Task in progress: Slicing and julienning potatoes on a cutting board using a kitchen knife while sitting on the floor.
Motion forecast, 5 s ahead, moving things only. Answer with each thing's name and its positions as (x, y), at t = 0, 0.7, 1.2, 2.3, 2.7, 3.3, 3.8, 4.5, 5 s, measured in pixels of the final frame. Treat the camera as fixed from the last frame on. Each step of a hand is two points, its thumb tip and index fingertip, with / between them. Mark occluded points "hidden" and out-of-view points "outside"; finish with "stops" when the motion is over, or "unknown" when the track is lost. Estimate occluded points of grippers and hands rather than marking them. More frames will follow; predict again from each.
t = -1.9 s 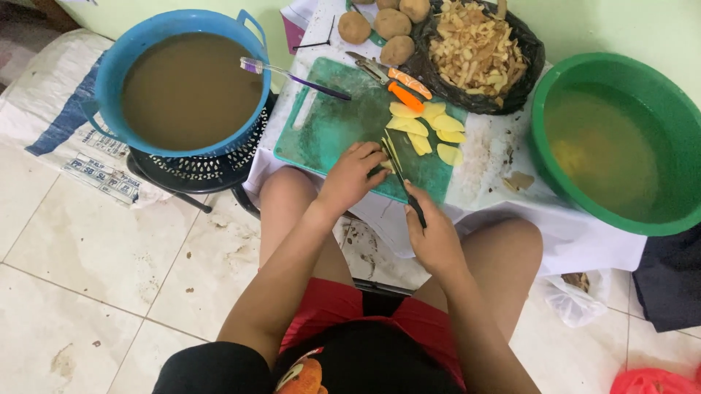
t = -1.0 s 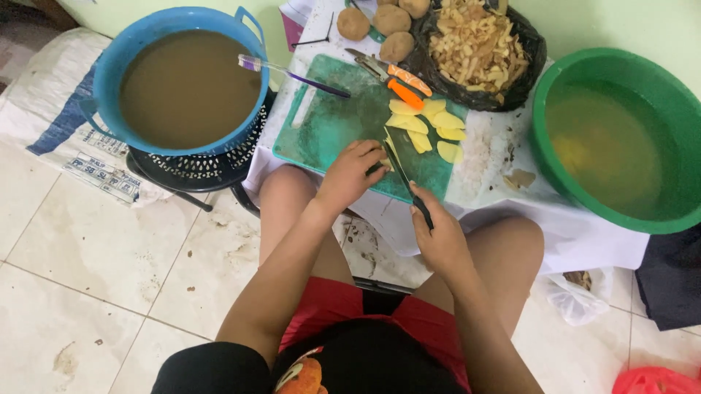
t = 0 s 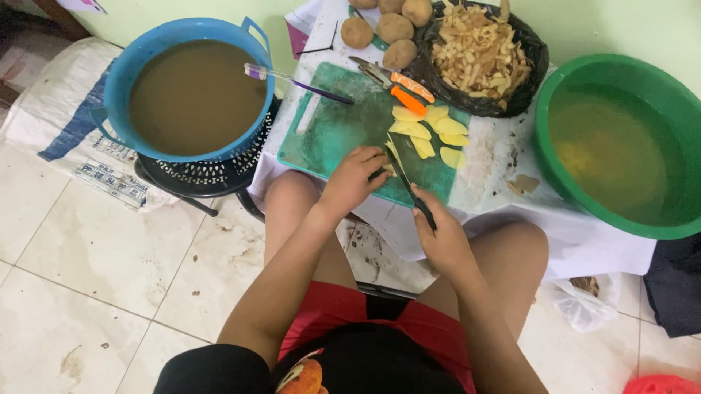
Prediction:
right hand: (416, 207)/(413, 186) (415, 207)/(410, 186) (416, 209)/(410, 186) (414, 206)/(409, 187) (419, 221)/(414, 198) (413, 210)/(409, 188) (418, 221)/(414, 200) (407, 197)/(401, 177) (414, 210)/(409, 189)

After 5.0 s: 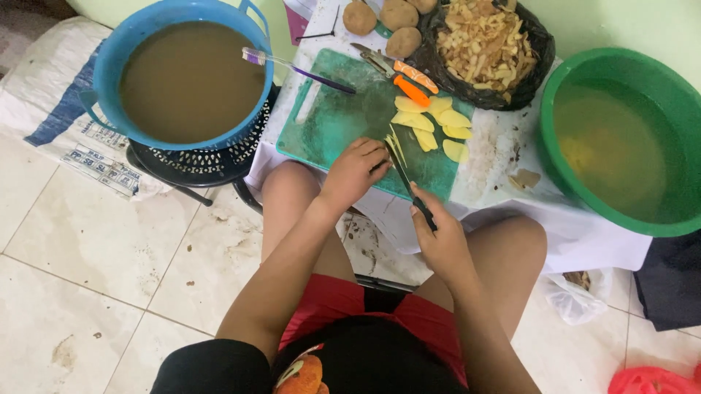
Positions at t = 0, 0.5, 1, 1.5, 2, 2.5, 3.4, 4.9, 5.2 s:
right hand: (416, 207)/(411, 185) (409, 195)/(403, 174) (415, 201)/(411, 180) (411, 198)/(407, 178) (417, 206)/(411, 184) (412, 202)/(408, 181) (415, 203)/(410, 181) (408, 194)/(403, 174) (427, 221)/(420, 197)

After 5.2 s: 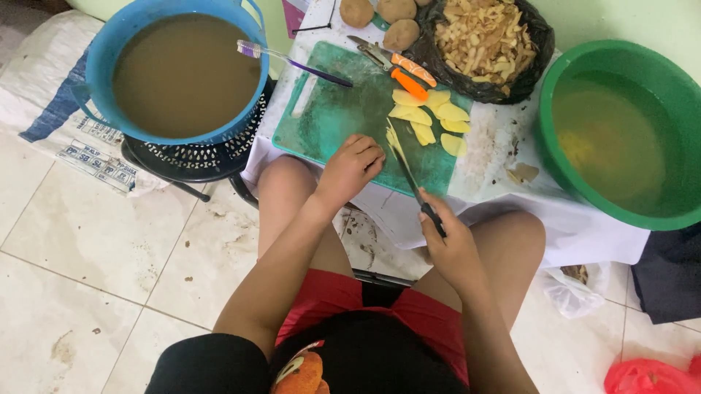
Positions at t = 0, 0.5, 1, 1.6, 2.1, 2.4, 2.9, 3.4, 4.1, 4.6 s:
black-handled kitchen knife: (416, 188) (403, 181) (399, 173) (409, 191) (413, 178) (412, 178) (441, 209) (444, 182) stops
left hand: (383, 154)/(380, 157) (383, 154)/(379, 156) (383, 154)/(379, 156) (373, 145)/(377, 136) (401, 176)/(407, 155) (400, 181)/(411, 160) (399, 182)/(405, 158) (382, 156)/(382, 150) (369, 151)/(371, 147) (375, 163)/(385, 150)
right hand: (424, 218)/(418, 194) (411, 199)/(405, 177) (407, 194)/(400, 174) (417, 212)/(412, 187) (420, 210)/(415, 188) (418, 211)/(413, 189) (444, 242)/(443, 215) (464, 191)/(453, 175) (452, 183)/(440, 173) (454, 190)/(439, 180)

